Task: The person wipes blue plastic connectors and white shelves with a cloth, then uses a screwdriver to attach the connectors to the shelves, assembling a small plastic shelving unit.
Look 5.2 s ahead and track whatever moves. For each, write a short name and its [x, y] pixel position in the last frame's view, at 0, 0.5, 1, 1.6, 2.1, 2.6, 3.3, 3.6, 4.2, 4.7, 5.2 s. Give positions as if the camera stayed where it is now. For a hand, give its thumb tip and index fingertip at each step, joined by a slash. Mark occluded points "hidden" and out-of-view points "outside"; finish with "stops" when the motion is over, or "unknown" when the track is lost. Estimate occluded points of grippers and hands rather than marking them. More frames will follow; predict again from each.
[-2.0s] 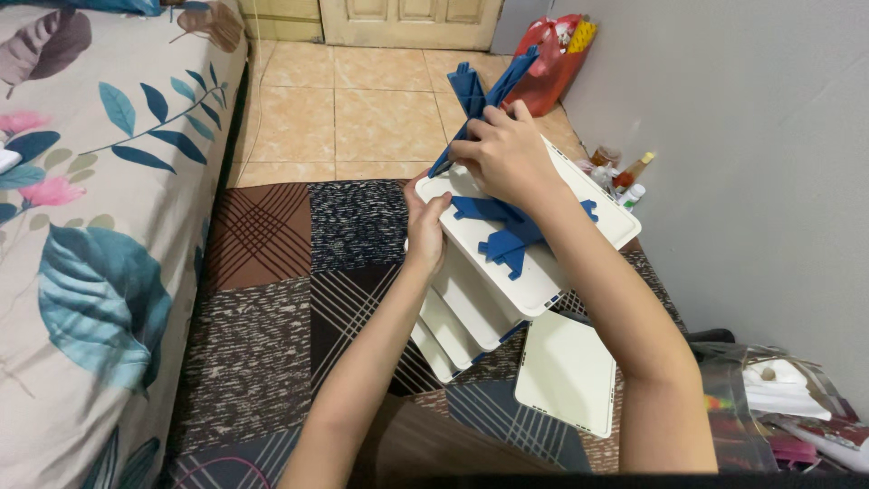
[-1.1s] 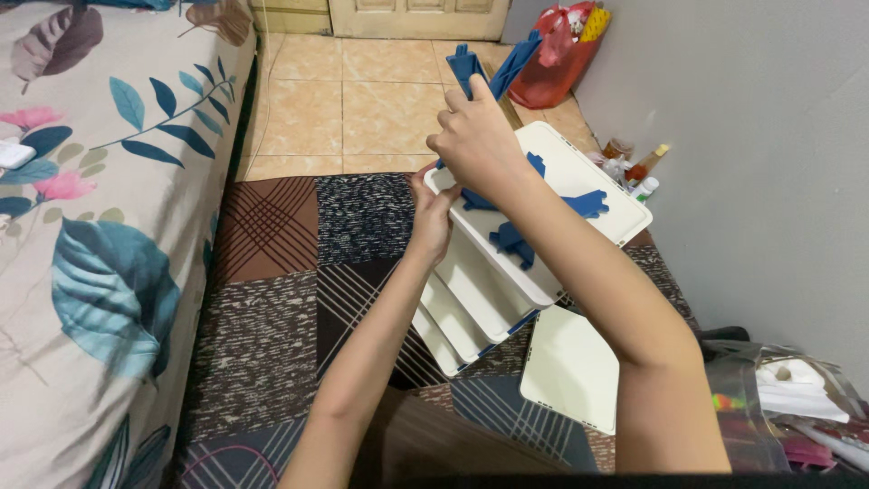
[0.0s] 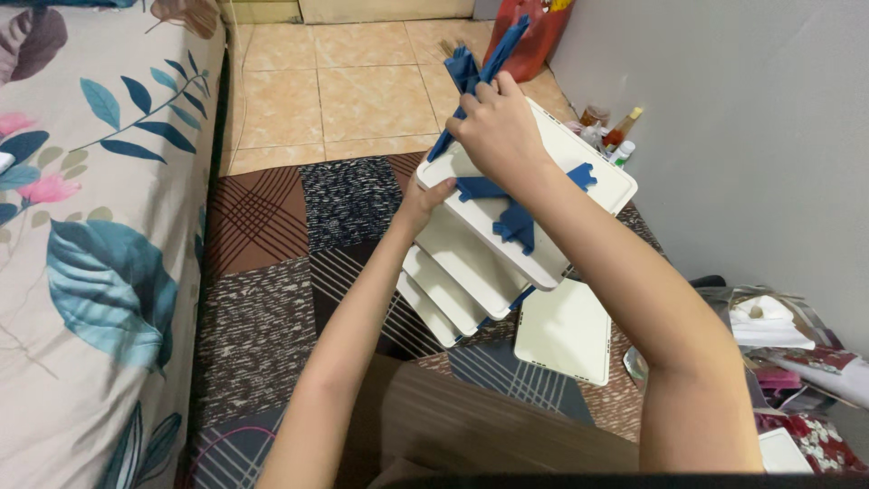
white plastic shelving unit: [496, 231] [501, 227] [487, 231] [462, 202] [469, 204] [467, 196] [467, 197] [466, 202] [461, 203] [470, 208] [478, 218]
black-handled screwdriver: hidden hidden [466, 142] [519, 115] [436, 106] [434, 100] hidden hidden [536, 75] [576, 107] [615, 130]
blue X-shaped connector: [475, 84] [475, 84] [475, 84] [475, 84] [424, 73] [415, 72] [412, 76] [418, 80] [549, 52] stops
left hand: [452, 178]/[452, 150] [454, 189]/[455, 156] [428, 170]/[433, 149] [407, 165]/[402, 143] [423, 93]/[421, 70] [415, 92]/[430, 93] [416, 94]/[428, 91] [422, 97]/[430, 95] [385, 165]/[339, 140] [526, 281]/[519, 268] [472, 272]/[478, 252]
right hand: [469, 130]/[466, 131] [451, 145]/[453, 141] [461, 139]/[465, 129] [516, 124]/[524, 110] [458, 108]/[451, 101] [452, 92]/[445, 90] [446, 91]/[445, 89] [445, 99]/[450, 93] [532, 82]/[545, 85] [555, 113]/[579, 115] [587, 144]/[612, 142]

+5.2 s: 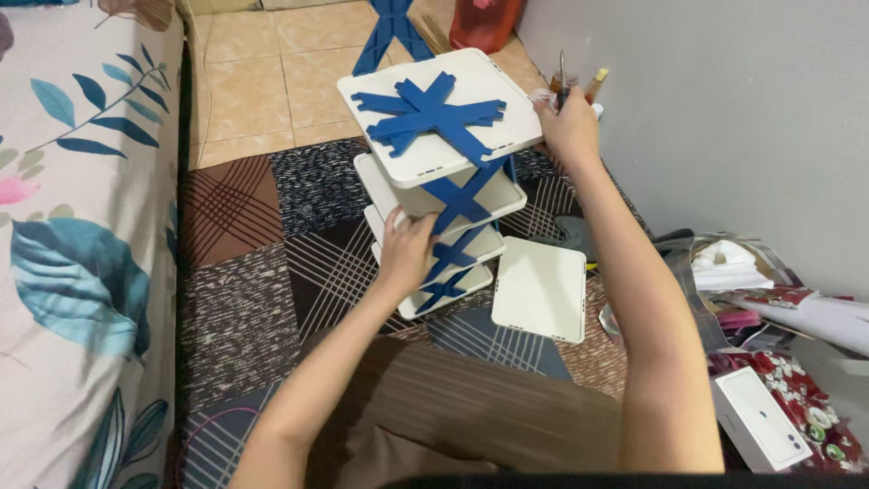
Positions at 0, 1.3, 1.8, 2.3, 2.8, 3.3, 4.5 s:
white plastic shelving unit: [437, 183] [447, 175] [448, 173] [443, 175] [444, 172] [453, 163] [456, 177]
left hand: [435, 235]/[439, 216] [412, 58]/[398, 49] [422, 62]/[410, 82] [425, 63]/[412, 84] [420, 67]/[408, 85] [387, 12]/[405, 37] [440, 73]/[427, 58]
right hand: [537, 102]/[561, 98] [470, 61]/[477, 48] [463, 55]/[462, 52] [454, 34]/[457, 39] [449, 42]/[453, 39] [467, 52]/[464, 47] [462, 58]/[458, 53]

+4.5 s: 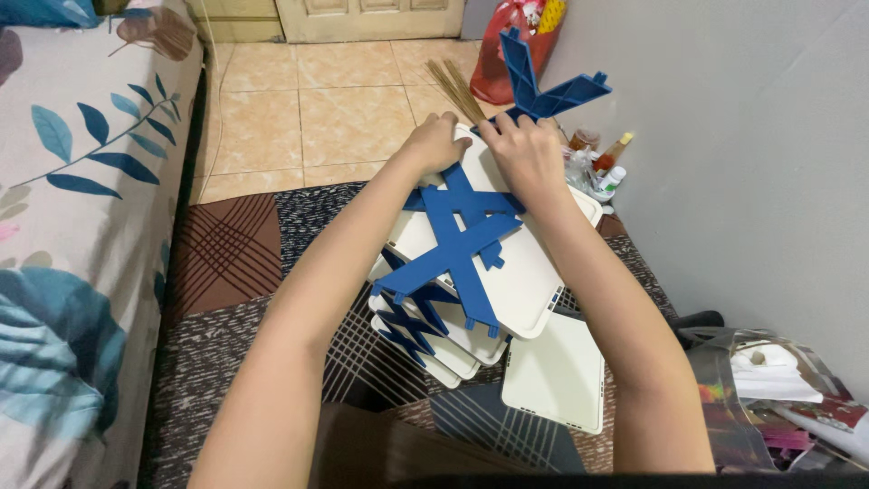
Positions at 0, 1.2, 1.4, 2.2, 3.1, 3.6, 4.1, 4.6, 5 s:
black-handled screwdriver: hidden hidden hidden [609, 194] [613, 124] [627, 200] [555, 140] hidden hidden
left hand: [468, 143]/[454, 124] [459, 145]/[446, 124] [458, 144]/[443, 126] [427, 152]/[427, 158] [417, 197]/[371, 160] [396, 170]/[394, 156] [391, 200]/[390, 177] [407, 208]/[423, 181] [410, 206]/[426, 176]
right hand: [497, 140]/[493, 134] [472, 105]/[474, 103] [478, 109]/[473, 96] [577, 204]/[612, 204] [601, 135]/[618, 143] [587, 219]/[612, 232] [558, 154]/[578, 151] [453, 190]/[443, 178] [439, 196]/[434, 182]

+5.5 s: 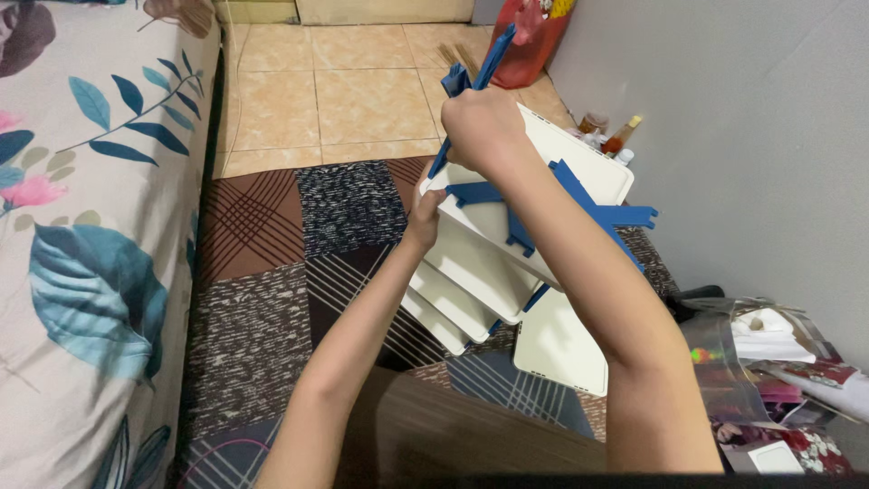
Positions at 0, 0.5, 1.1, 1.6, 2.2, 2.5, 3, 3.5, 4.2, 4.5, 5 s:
white plastic shelving unit: [500, 228] [502, 230] [495, 227] [496, 224] [487, 225] [485, 224] [487, 222] [488, 224] [487, 229] [491, 234] [510, 250]
black-handled screwdriver: hidden hidden [540, 142] [612, 141] [601, 204] [599, 208] [603, 209] [606, 210] [623, 182] [630, 164] [625, 160]
blue X-shaped connector: [470, 90] [470, 90] [470, 90] [470, 90] [470, 90] [518, 72] [509, 69] [514, 80] stops
blue X-shaped connector: [587, 215] [587, 215] [587, 215] [587, 215] [587, 215] [587, 215] [587, 215] [564, 252] [482, 192] [467, 160] [637, 224]
left hand: [440, 193]/[453, 160] [444, 192]/[456, 166] [418, 160]/[429, 150] [466, 194]/[399, 175] [463, 100]/[442, 55] [487, 12]/outside [481, 3]/[483, 6] [544, 228]/[503, 181] [433, 143]/[425, 88] [410, 124]/[431, 110] [527, 171]/[513, 179]
right hand: [467, 148]/[469, 137] [464, 152]/[465, 135] [518, 141]/[535, 140] [594, 152]/[621, 131] [582, 212]/[601, 206] [580, 213]/[598, 214] [581, 213]/[597, 215] [587, 214]/[602, 215] [599, 180]/[614, 179] [600, 172]/[617, 176] [574, 174]/[606, 165]

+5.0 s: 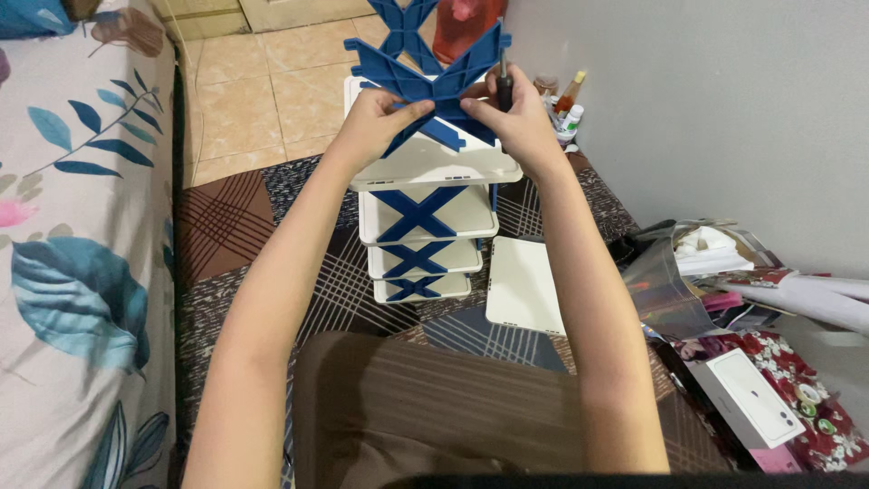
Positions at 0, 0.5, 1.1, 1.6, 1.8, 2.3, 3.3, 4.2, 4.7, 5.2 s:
black-handled screwdriver: [504, 82] [559, 77] [548, 169] [561, 111] [553, 95] [574, 120] outside outside outside outside
blue X-shaped connector: [437, 92] [449, 71] [486, 134] [476, 105] [465, 97] [481, 109] [455, 5] outside outside outside
left hand: [430, 110]/[424, 122] [413, 93]/[409, 86] [355, 161]/[361, 165] [377, 205]/[379, 202] [392, 219]/[380, 220] [334, 114]/[330, 97] [362, 192]/[363, 158] [408, 33]/[418, 26] [414, 57]/[419, 48] [417, 66]/[423, 63]
right hand: [465, 102]/[490, 90] [514, 88]/[539, 85] [539, 149]/[544, 154] [535, 100]/[550, 109] [525, 93]/[538, 95] [546, 114]/[560, 120] outside outside outside [490, 10]/outside

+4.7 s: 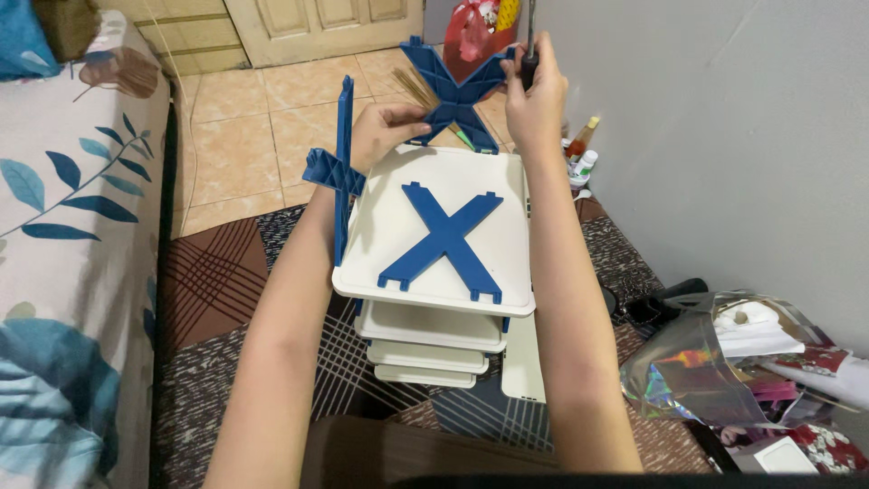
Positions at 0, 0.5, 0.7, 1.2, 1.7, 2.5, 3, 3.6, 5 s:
black-handled screwdriver: [530, 60] [530, 79] [483, 88] [487, 58] [493, 49] [526, 35] [464, 76] hidden [467, 58]
left hand: [425, 130]/[430, 119] [428, 137]/[435, 133] [432, 137]/[437, 135] [434, 134]/[441, 131] [434, 136]/[439, 131] [435, 138]/[440, 134] [435, 140]/[440, 136] [433, 142]/[438, 141] [431, 145]/[436, 141]
right hand: [507, 60]/[527, 46] [517, 93]/[534, 72] [483, 107]/[503, 64] [480, 61]/[495, 38] [493, 68]/[501, 69] [503, 46]/[513, 55] [474, 65]/[492, 67] [500, 45]/[506, 49] [482, 68]/[495, 71]

